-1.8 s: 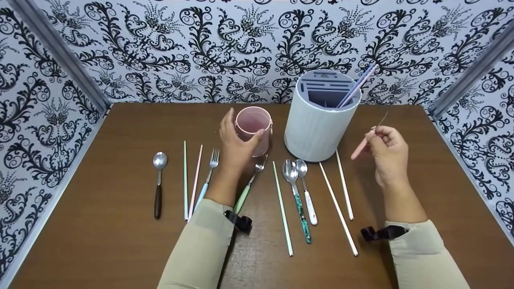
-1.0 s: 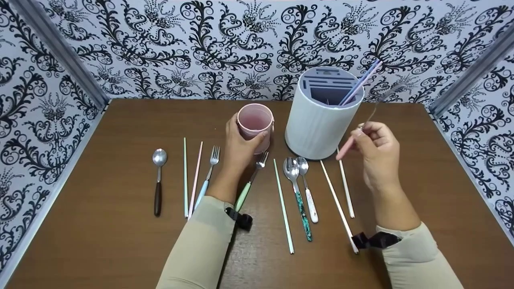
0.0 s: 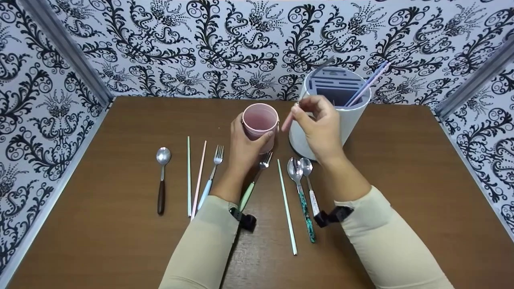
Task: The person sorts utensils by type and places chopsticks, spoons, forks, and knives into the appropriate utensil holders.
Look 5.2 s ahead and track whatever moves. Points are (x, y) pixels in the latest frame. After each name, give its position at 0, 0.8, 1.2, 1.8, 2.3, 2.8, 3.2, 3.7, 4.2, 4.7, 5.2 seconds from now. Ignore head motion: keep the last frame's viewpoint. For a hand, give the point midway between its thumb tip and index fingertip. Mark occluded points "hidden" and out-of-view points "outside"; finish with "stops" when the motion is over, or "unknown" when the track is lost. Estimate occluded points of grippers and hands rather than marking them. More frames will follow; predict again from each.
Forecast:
pink-handled fork: (299, 103) (273, 112) (272, 111) (269, 117) (257, 128) stops
right hand: (296, 108) (273, 114) (272, 119) (273, 121) (273, 121) (275, 127) (287, 136) (306, 148) (317, 152) (327, 147) (346, 141)

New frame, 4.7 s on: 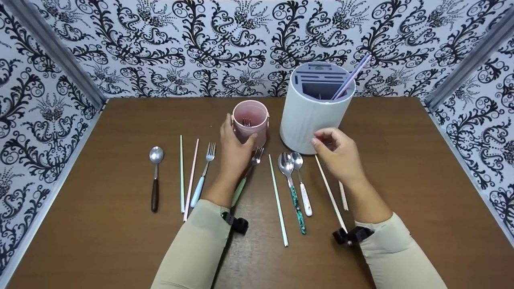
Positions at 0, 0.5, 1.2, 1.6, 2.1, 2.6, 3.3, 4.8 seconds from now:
white chopstick: (343, 195) (343, 195) (343, 195) (343, 195) (343, 195) (343, 195) (339, 171) (345, 170)
left hand: (243, 126) (246, 120) (297, 110) (302, 113) (300, 117) stops
right hand: (315, 141) (332, 134) (350, 139) (346, 144) (342, 150) (339, 159) (337, 169) (347, 173)

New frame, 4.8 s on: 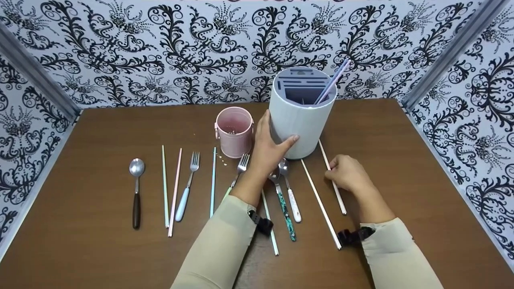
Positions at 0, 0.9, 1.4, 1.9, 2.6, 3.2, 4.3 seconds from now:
white chopstick: (333, 177) (337, 159) (340, 149) (344, 135) (358, 95) (386, 60) (355, 69)
right hand: (333, 176) (339, 158) (341, 149) (343, 138) (351, 103) (376, 66) (342, 81)

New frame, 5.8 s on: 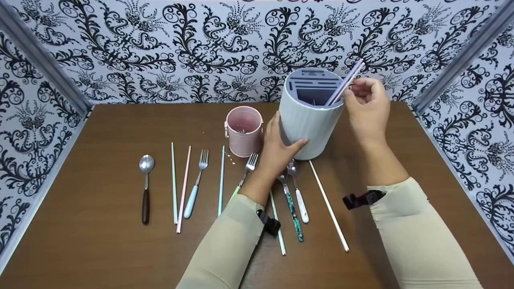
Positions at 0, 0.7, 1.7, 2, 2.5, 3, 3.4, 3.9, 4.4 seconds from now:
white chopstick: (328, 206) (328, 206) (328, 206) (328, 206) (328, 206) (328, 204) (330, 203) (337, 199) (342, 193)
right hand: (351, 89) (352, 111) (325, 161) (325, 172) (321, 185) (321, 189) (324, 189) (329, 186) (335, 180)

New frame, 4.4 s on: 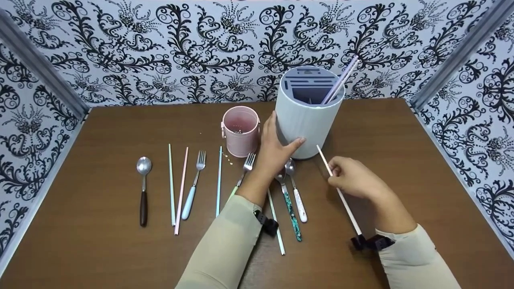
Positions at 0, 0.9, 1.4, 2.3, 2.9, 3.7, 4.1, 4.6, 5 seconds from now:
white chopstick: (340, 192) (350, 161) (374, 103) (378, 65) (355, 75) (345, 83) stops
right hand: (333, 178) (351, 145) (378, 92) (382, 60) (348, 81) (348, 86) (349, 96) (343, 120) (330, 137)

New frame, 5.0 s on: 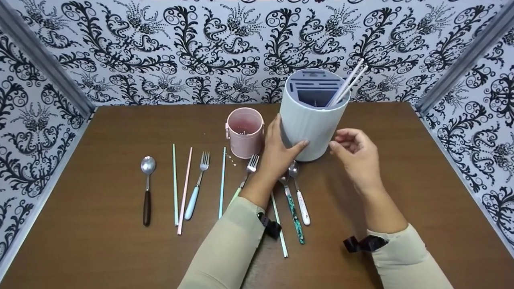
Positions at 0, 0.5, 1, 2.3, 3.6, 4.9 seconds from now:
white-handled spoon: (300, 193) (300, 193) (300, 193) (304, 190) (320, 182) (342, 141)
right hand: (335, 140) (315, 165) (305, 182) (307, 195) (325, 188) (341, 147)

